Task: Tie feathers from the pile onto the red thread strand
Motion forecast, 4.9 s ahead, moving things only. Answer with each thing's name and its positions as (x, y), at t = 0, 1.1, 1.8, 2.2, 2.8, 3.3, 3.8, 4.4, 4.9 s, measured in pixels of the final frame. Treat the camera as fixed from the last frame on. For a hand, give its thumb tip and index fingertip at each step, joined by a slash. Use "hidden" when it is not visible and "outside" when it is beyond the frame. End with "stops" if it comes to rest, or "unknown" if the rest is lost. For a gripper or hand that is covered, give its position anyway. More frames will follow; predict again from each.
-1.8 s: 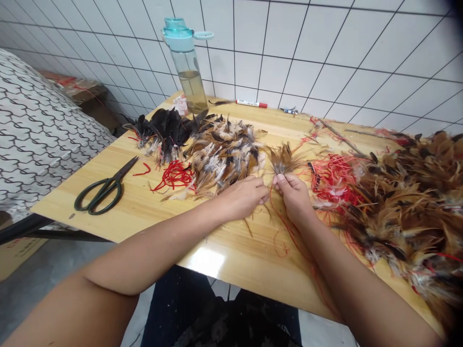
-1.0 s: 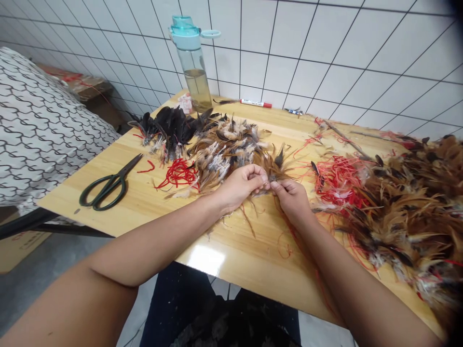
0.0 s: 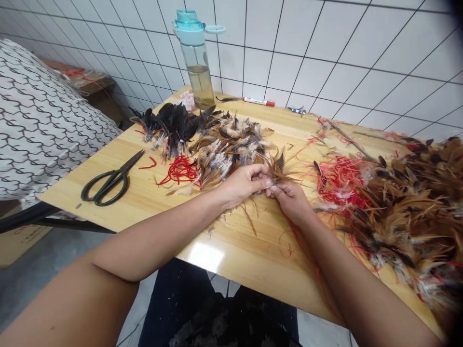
brown feather bundle on red thread: (277, 172) (284, 165) (284, 165) (284, 164) (276, 170) (287, 164) (284, 165) (277, 170) (277, 168)
left hand: (279, 183)/(269, 182) (259, 189)/(257, 190) (253, 182)/(256, 184) (259, 176)/(258, 176) (271, 179)/(266, 180) (259, 188)/(263, 189) (263, 173)/(261, 173) (267, 177)/(264, 177) (269, 176)/(266, 176)
right hand: (266, 186)/(268, 197) (277, 176)/(278, 187) (278, 176)/(277, 186) (277, 177)/(276, 187) (269, 183)/(269, 191) (276, 177)/(275, 184) (275, 178)/(274, 185) (270, 182)/(274, 191) (270, 182)/(273, 192)

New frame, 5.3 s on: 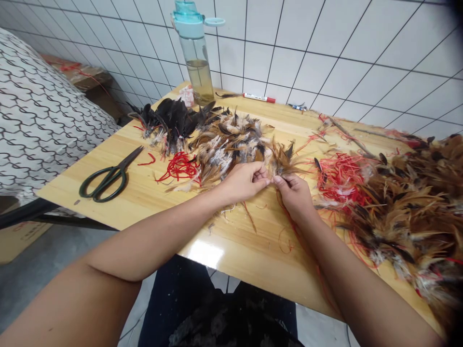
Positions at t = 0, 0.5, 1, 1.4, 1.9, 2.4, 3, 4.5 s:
brown feather bundle on red thread: (279, 164) (276, 165) (277, 166) (275, 167) (273, 168) (273, 167) (289, 158) (277, 165)
left hand: (271, 182)/(265, 183) (269, 174)/(267, 175) (270, 177)/(269, 174) (275, 181)/(267, 182) (279, 185)/(270, 189) (273, 181)/(267, 189) (255, 176)/(256, 175) (264, 174)/(269, 178)
right hand: (273, 177)/(274, 186) (269, 179)/(269, 186) (268, 181)/(269, 190) (268, 181)/(271, 194) (265, 187)/(267, 198) (264, 186)/(264, 194) (281, 172)/(282, 184) (275, 178)/(271, 185)

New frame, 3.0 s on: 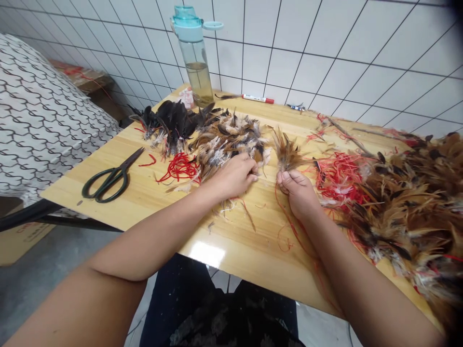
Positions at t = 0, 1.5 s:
brown feather bundle on red thread: (287, 157) (275, 164)
left hand: (254, 176)/(255, 175) (262, 173)/(267, 177)
right hand: (279, 171)/(280, 183) (274, 177)/(270, 184)

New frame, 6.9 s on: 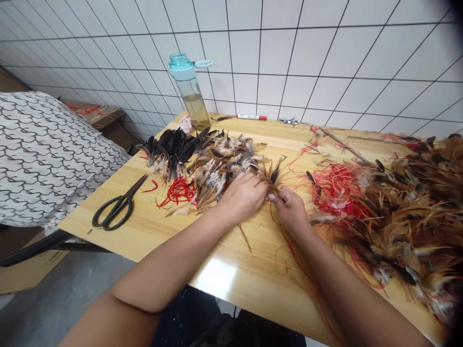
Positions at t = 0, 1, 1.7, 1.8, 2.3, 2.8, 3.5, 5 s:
brown feather bundle on red thread: (273, 179) (286, 175) (280, 178) (279, 178) (276, 180) (282, 175) (277, 181) (265, 175)
left hand: (268, 193)/(265, 191) (263, 187)/(263, 189) (268, 191)/(271, 194) (267, 191)/(271, 194) (268, 191)/(266, 194) (260, 177)/(263, 170) (276, 197)/(272, 207) (274, 186)/(267, 190)
right hand: (270, 194)/(268, 202) (280, 187)/(276, 193) (275, 190)/(280, 202) (275, 191)/(281, 203) (268, 194)/(268, 203) (276, 189)/(275, 198) (269, 200)/(270, 210) (275, 192)/(271, 192)

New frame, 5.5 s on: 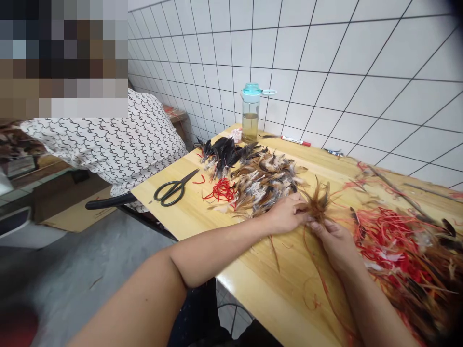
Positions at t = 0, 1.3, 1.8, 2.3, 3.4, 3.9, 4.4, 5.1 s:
brown feather bundle on red thread: (316, 207) (327, 201) (319, 203) (323, 204) hidden (327, 210) (319, 219) (316, 209)
short red string piece: hidden hidden hidden hidden (213, 170) (217, 183) (300, 217) (319, 223)
left hand: (314, 217)/(307, 218) (300, 193)/(307, 185) (221, 184)/(224, 182) (215, 189)/(214, 189) (214, 167)/(208, 166) (222, 181)/(214, 180) (296, 215)/(293, 219) (313, 233)/(310, 235)
right hand: (308, 222)/(305, 222) (323, 216)/(316, 222) stops

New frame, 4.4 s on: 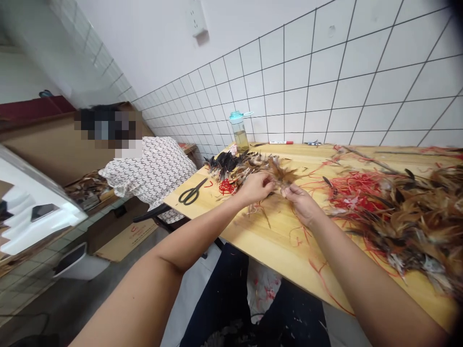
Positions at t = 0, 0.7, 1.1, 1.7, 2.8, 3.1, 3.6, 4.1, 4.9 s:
short red string piece: (276, 184) (295, 189) (293, 188) (288, 187) (281, 186) (286, 185) (285, 184) stops
left hand: (272, 183)/(271, 187) (289, 195)/(289, 198) (287, 187)/(286, 190) (286, 188)/(285, 192) (278, 184)/(278, 189) (284, 185)/(284, 190) (281, 186)/(279, 189) (282, 182)/(279, 183) (280, 183)/(281, 182)
right hand: (282, 189)/(286, 196) (300, 189)/(296, 195) (293, 196)/(290, 198) (293, 184)/(294, 193) (283, 184)/(284, 194) (286, 186)/(292, 192) (283, 187)/(288, 191) (282, 187)/(286, 191) (280, 187)/(283, 194)

